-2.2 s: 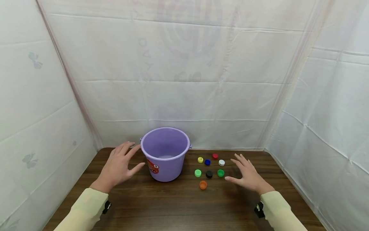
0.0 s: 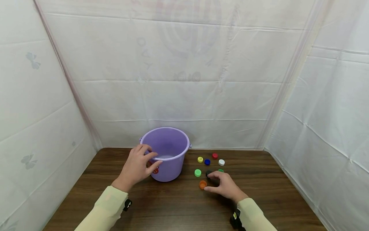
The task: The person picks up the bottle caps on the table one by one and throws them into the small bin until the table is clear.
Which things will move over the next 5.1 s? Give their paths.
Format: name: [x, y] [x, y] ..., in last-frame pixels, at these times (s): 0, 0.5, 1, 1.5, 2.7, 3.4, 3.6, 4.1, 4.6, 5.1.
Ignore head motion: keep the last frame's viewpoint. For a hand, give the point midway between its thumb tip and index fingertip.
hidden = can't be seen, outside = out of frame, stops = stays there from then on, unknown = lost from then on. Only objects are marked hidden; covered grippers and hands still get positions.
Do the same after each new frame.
orange bottle cap: [203, 185] [203, 185] [203, 185] [203, 185] [203, 184] [206, 180] [207, 178] [207, 173] [207, 169] [208, 165]
right hand: [202, 183] [200, 183] [197, 185] [197, 186] [197, 186] [200, 182] [201, 181] [201, 175] [202, 170] [202, 166]

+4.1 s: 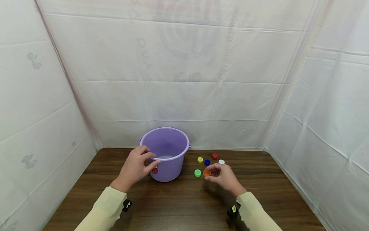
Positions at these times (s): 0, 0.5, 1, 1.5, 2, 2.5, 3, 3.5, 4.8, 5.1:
orange bottle cap: [207, 173] [207, 169] [207, 165] [207, 161] [206, 157] [201, 151] [197, 148] [194, 145] [182, 140] [181, 139]
right hand: [201, 175] [202, 171] [202, 167] [201, 163] [199, 159] [195, 153] [191, 150] [188, 147] [176, 141] [174, 140]

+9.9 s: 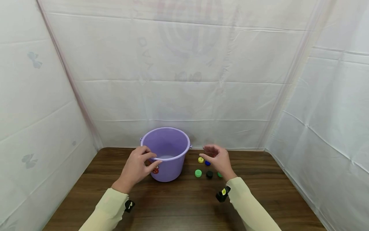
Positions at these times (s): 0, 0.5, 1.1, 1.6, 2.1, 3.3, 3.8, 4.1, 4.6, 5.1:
right hand: [198, 152] [202, 158] [210, 165] [215, 169] [216, 171] [217, 174] [217, 173] [217, 172] [216, 170] [214, 168]

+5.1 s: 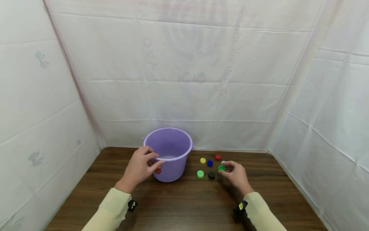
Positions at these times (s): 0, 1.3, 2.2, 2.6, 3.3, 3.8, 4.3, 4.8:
dark green bottle cap: [221, 168] [218, 160] [214, 154] [212, 151] [206, 149] [202, 149] [196, 148] [192, 146]
right hand: [217, 169] [212, 161] [209, 155] [206, 152] [201, 150] [196, 150] [190, 149] [187, 147]

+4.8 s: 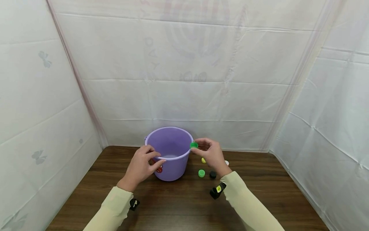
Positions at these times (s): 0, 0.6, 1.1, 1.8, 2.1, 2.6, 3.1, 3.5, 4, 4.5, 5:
dark green bottle cap: [194, 146] [190, 143] [186, 141] [184, 139] [183, 138] [181, 138] [181, 138] [181, 137] hidden hidden hidden
right hand: [188, 146] [184, 144] [181, 142] [178, 140] [176, 139] [175, 139] [175, 139] [174, 139] [174, 136] [176, 137] [179, 138]

